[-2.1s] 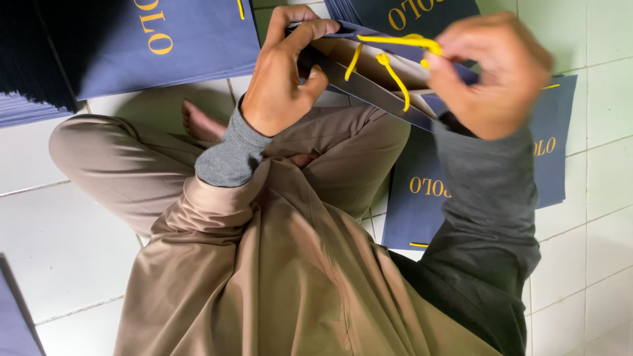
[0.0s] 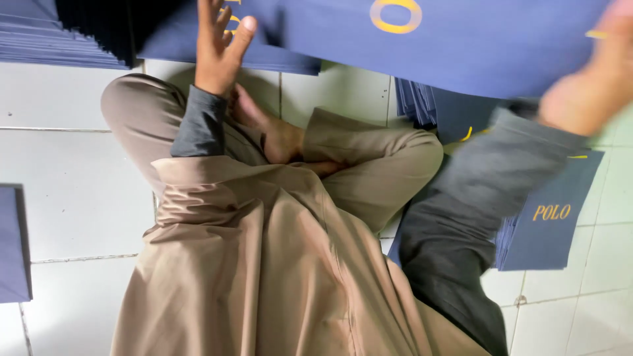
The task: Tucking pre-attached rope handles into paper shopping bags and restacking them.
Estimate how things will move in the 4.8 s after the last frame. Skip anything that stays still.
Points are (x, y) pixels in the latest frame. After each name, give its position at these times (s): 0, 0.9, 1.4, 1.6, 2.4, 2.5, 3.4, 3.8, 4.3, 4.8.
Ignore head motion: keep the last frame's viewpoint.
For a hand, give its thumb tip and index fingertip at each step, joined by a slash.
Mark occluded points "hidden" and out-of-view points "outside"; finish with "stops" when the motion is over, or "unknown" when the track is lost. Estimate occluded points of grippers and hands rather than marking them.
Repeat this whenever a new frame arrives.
navy POLO paper bag with yellow handles: (425, 35) (228, 1) outside stops
navy POLO paper bag with yellow handles: (465, 114) (465, 114) (465, 114) (465, 114) (485, 48) (498, 47) (450, 52) (457, 51) (468, 65) (484, 77)
left hand: (254, 28)/outside (163, 33)/(130, 16) (196, 13)/outside (306, 22)/outside (413, 4)/outside outside (401, 35)/outside (409, 50)/(458, 27) (423, 45)/(451, 6) (420, 61)/(458, 21)
right hand: (623, 11)/(606, 13) (307, 12)/(330, 0) (369, 31)/(393, 12) (445, 83)/(468, 74) (507, 99)/(527, 85) (524, 112)/(541, 98) (477, 123)/(484, 103) (457, 79)/(458, 70) (486, 126)/(478, 102) (521, 99)/(539, 89)

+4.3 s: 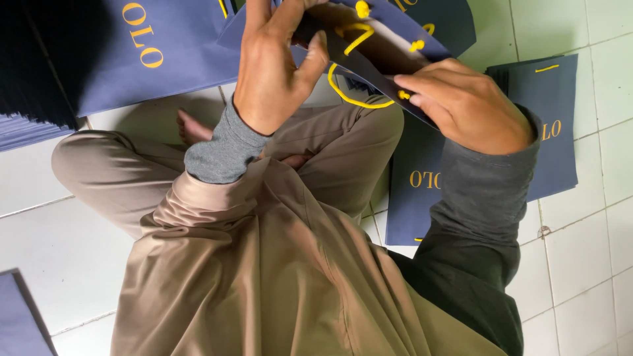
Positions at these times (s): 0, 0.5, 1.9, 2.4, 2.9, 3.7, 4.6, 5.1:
navy POLO paper bag with yellow handles: (361, 54) (380, 64) (383, 85) (370, 63) (192, 50) (140, 32) (136, 28) (136, 28)
navy POLO paper bag with yellow handles: (440, 18) (440, 18) (440, 18) (440, 18) (440, 18) (440, 18) (440, 18) (422, 27)
left hand: (318, 40)/outside (322, 58)/(338, 8) (334, 62)/(351, 21) unknown
right hand: (419, 100)/(401, 78) (441, 65)/(455, 50) (428, 57)/(440, 63) (425, 65)/(444, 40) outside (238, 9)/outside (391, 76)/(408, 64) (423, 72)/(439, 63)

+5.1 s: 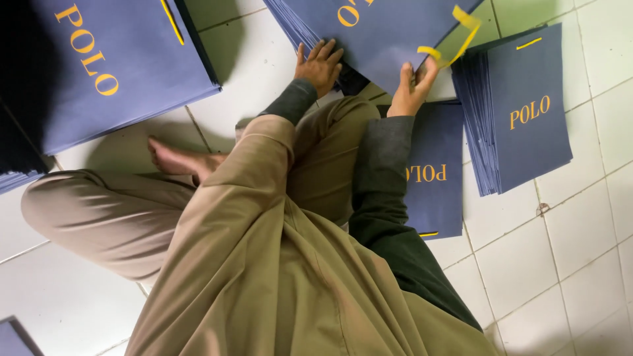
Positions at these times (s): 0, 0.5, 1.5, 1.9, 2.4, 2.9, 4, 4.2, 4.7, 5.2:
navy POLO paper bag with yellow handles: (386, 30) (332, 60) (310, 79) (312, 74) (338, 83) (334, 81) (355, 94) (357, 97) (362, 64) (281, 33)
left hand: (341, 66)/(341, 47) (260, 2)/(242, 5) (261, 46)/(292, 22) (256, 30)/(267, 20) (282, 43)/(283, 7) (291, 56)/(305, 7) (297, 51)/(315, 4) (307, 50)/(326, 4) unknown
right hand: (406, 67)/(422, 55) (433, 96)/(435, 81) (321, 63)/(314, 53) (352, 98)/(340, 69) (396, 83)/(393, 75) (350, 36)/(357, 32) (410, 70)/(417, 71) (434, 48)/(458, 42) (374, 83)/(388, 49) outside

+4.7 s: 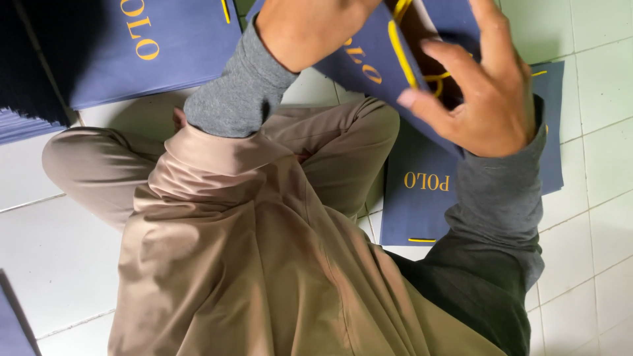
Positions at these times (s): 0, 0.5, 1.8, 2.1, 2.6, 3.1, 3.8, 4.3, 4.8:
navy POLO paper bag with yellow handles: (410, 59) (331, 22) (149, 35) stops
navy POLO paper bag with yellow handles: (443, 7) (443, 7) (443, 7) (443, 7) outside (446, 39) (384, 56) (383, 50) (373, 55)
right hand: (416, 79)/(434, 50) outside (351, 58)/(362, 46) (383, 60)/(395, 67) (397, 49)/(406, 42) (457, 84)/(452, 95) (399, 89)/(422, 37) (358, 82)/(351, 74) (404, 112)/(393, 96)

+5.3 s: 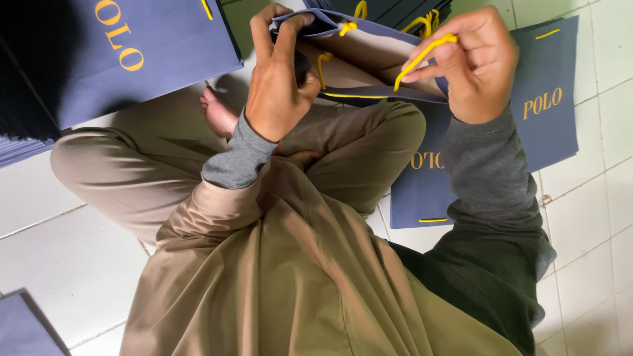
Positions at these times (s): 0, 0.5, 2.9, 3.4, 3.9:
navy POLO paper bag with yellow handles: (366, 59) (354, 73) (291, 2) (84, 45) (107, 44)
right hand: (433, 50)/(440, 40) (357, 26)/(356, 28) (347, 49)/(365, 25) (190, 23)/outside (187, 24)/outside

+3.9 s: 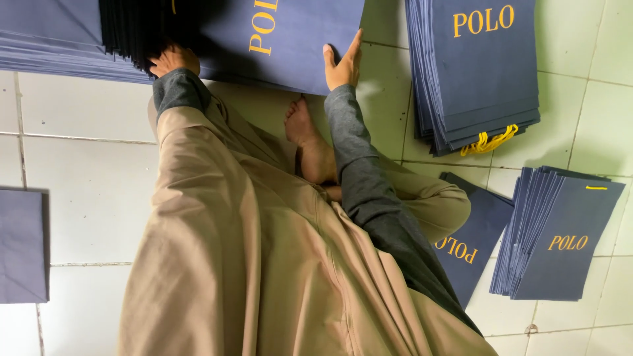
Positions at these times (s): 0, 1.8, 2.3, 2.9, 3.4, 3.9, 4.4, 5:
navy POLO paper bag with yellow handles: (267, 38) (344, 84) stops
navy POLO paper bag with yellow handles: (485, 44) (503, 92) (490, 164) (521, 180) (508, 177) (508, 174) (513, 170) (525, 184)
left hand: (186, 49)/(170, 46) (434, 12)/outside (430, 120)/(443, 104) (431, 160)/(448, 166) (423, 162)/(440, 161) (419, 155)/(432, 154) (418, 167)/(433, 166) (423, 165)/(444, 159)
right hand: (327, 46)/(364, 29) (473, 161)/(497, 153) (525, 197)/(575, 192) (495, 171)/(490, 156) (452, 173)/(451, 164) (499, 188)/(496, 171) (530, 165)/(533, 161) (493, 211)/(506, 209)

